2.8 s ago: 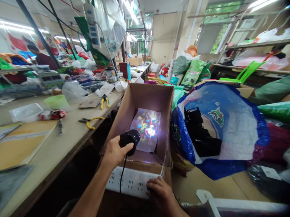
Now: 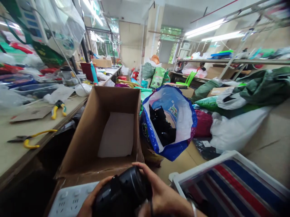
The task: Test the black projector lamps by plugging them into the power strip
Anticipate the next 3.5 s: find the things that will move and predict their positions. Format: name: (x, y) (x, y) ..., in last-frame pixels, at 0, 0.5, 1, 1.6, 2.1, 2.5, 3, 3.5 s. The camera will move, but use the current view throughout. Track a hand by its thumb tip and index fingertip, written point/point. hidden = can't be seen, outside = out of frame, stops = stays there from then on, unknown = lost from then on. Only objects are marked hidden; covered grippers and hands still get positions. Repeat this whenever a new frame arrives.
black projector lamp: (123, 193) (136, 188) (144, 184) (161, 181) (159, 184) (160, 190) (163, 181) (166, 184)
yellow-tipped mallet: hidden hidden (192, 136) (208, 210) outside outside outside (201, 211)
right hand: outside/(137, 168) (162, 131)/(164, 135) (196, 151)/(193, 136) outside/(203, 206) unknown

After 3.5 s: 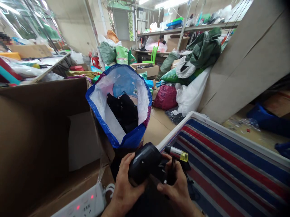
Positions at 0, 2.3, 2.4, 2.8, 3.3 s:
yellow-tipped mallet: (172, 172) (144, 127) (138, 126) hidden hidden
large blue woven bag: (120, 107) (130, 108) (129, 111) (131, 115) (133, 115)
left hand: (142, 175)/(135, 155) (135, 151)/(137, 153) (139, 153)/(139, 154) (150, 156)/(145, 156) (147, 154)/(145, 153)
right hand: (159, 185)/(165, 157) (133, 121)/(130, 118) (126, 123)/(126, 123) (135, 118)/(137, 116) (133, 97)/(132, 97)

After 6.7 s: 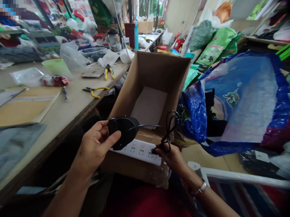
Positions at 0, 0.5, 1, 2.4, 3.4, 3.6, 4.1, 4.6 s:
black projector lamp: (123, 131) (124, 120) (126, 121) (134, 122) (154, 145) (153, 145) (151, 148) (154, 150)
left hand: (122, 131)/(116, 123) (119, 124)/(113, 122) (125, 120)/(119, 119) (132, 126)/(127, 122) (139, 159)/(141, 159) (139, 157)/(140, 156) (139, 158)/(141, 142) (147, 167)/(145, 143)
right hand: (157, 149)/(157, 150) (154, 159)/(149, 161) (149, 157)/(147, 159) unknown

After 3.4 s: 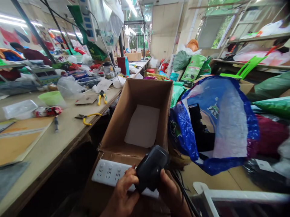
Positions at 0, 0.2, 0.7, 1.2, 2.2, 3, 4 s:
black projector lamp: (152, 168) (150, 168) (149, 172) (152, 175) (159, 172) (139, 164) (159, 181)
left hand: (136, 188)/(139, 189) (136, 186)/(137, 185) (136, 187)/(137, 165) (146, 199)/(141, 167) (153, 202)/(153, 180) (140, 185)/(138, 169) (139, 199)/(144, 192)
right hand: (161, 169)/(145, 170) (156, 169)/(145, 167) (143, 189)/(151, 160) (161, 174)/(149, 166) (176, 190)/(153, 172) (145, 193)/(153, 158) outside/(162, 158)

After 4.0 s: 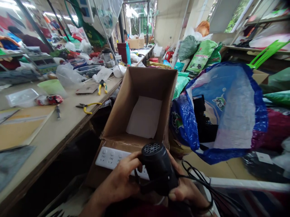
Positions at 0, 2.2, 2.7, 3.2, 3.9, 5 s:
black projector lamp: (159, 168) (154, 160) (159, 163) (174, 162) (182, 177) (182, 180)
large blue woven bag: (218, 112) (218, 112) (219, 117) (194, 103) stops
left hand: (139, 182)/(144, 177) (153, 175)/(159, 166) (159, 178)/(162, 163) (168, 168)/(169, 154) (175, 189)/(180, 171) (175, 195)/(177, 174)
right hand: (175, 200)/(162, 147) (189, 137)/(190, 135) (211, 136)/(207, 133) (261, 131)/(257, 124) outside/(225, 213) outside/(236, 202)

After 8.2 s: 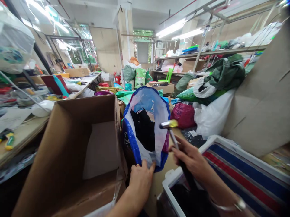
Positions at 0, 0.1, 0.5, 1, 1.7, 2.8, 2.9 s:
black projector lamp: hidden hidden hidden hidden (147, 149) (141, 177) (142, 178)
yellow-tipped mallet: (180, 157) (159, 148) (159, 153) (159, 156) stops
large blue woven bag: (146, 128) (145, 128) (148, 130) (152, 130) (147, 126) stops
left hand: (147, 173)/(154, 161) (148, 174)/(154, 163) (151, 179)/(154, 174) (149, 185)/(152, 174) (125, 151)/(139, 140) (127, 186)/(121, 162) (127, 189)/(122, 169)
right hand: (170, 148)/(166, 138) (153, 144)/(150, 137) unknown

